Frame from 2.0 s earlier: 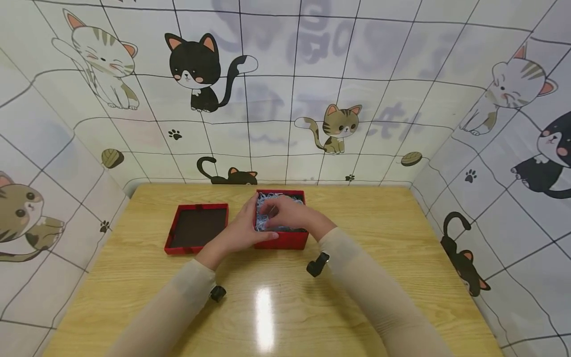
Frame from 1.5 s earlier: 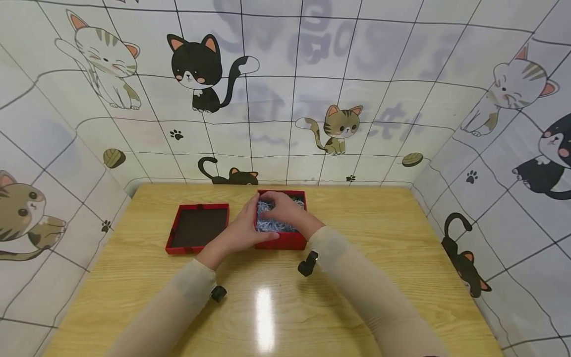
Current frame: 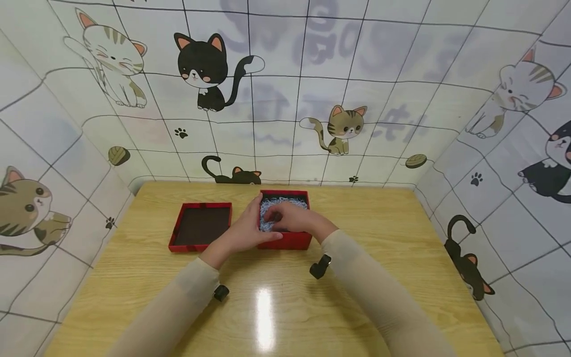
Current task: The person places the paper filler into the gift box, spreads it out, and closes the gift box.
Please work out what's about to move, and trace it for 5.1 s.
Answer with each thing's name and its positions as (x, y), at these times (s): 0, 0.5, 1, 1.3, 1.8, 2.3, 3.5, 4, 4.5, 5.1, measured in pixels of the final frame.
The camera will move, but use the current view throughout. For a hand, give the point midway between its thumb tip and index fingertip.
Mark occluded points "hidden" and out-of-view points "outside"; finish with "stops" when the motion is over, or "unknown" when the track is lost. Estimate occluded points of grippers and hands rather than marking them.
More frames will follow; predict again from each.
light blue shredded paper filler: (276, 206) (276, 217) (273, 211) (272, 211) (278, 218) (276, 219) (274, 213) (280, 205) (282, 224) (276, 223)
right hand: (270, 224) (285, 224) (278, 230) (276, 227) (280, 204) (276, 208) (276, 225) (268, 230) (272, 219) (268, 217)

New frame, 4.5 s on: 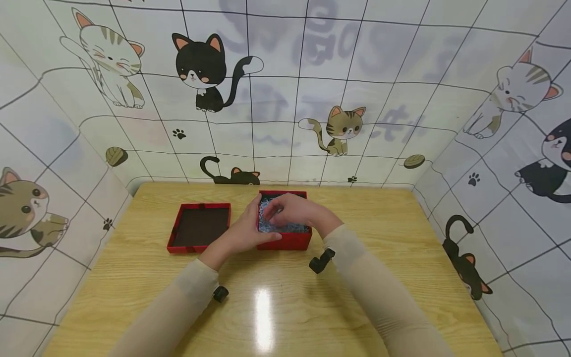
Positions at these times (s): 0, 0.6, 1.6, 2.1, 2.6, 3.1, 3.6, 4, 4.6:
light blue shredded paper filler: (281, 225) (275, 224) (269, 219) (272, 218) (275, 217) (275, 218) (279, 219) (287, 221) (287, 221)
right hand: (270, 220) (266, 217) (266, 219) (278, 221) (283, 219) (281, 223) (286, 212) (280, 212) (219, 252)

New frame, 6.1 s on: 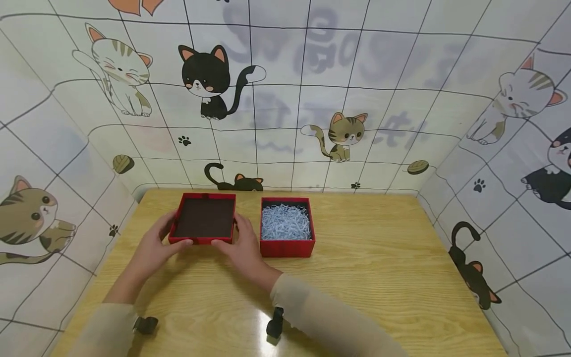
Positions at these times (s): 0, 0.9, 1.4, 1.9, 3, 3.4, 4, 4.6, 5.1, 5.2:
red gift box lid with ribbon bow: (204, 218) (209, 208) (231, 206) (262, 207) (288, 210) (289, 213) (291, 215) (289, 212) (288, 215) (287, 218)
left hand: (188, 225) (192, 215) (214, 214) (247, 217) (267, 220) (268, 221) (264, 218) (263, 216) stops
right hand: (223, 225) (230, 214) (254, 213) (287, 216) (313, 221) (319, 218) (320, 217) stops

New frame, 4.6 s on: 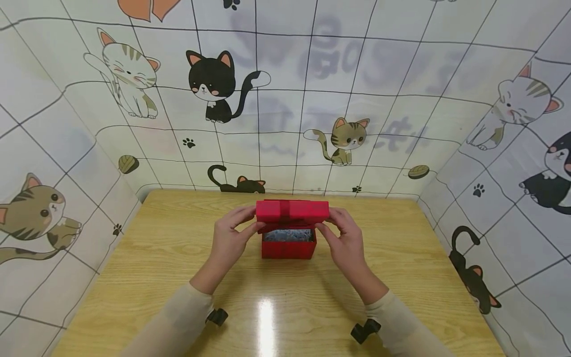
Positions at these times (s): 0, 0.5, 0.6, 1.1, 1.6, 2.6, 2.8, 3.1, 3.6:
right hand: (320, 218) (321, 216) (322, 215) (322, 213) (322, 214) (309, 226) (309, 220) stops

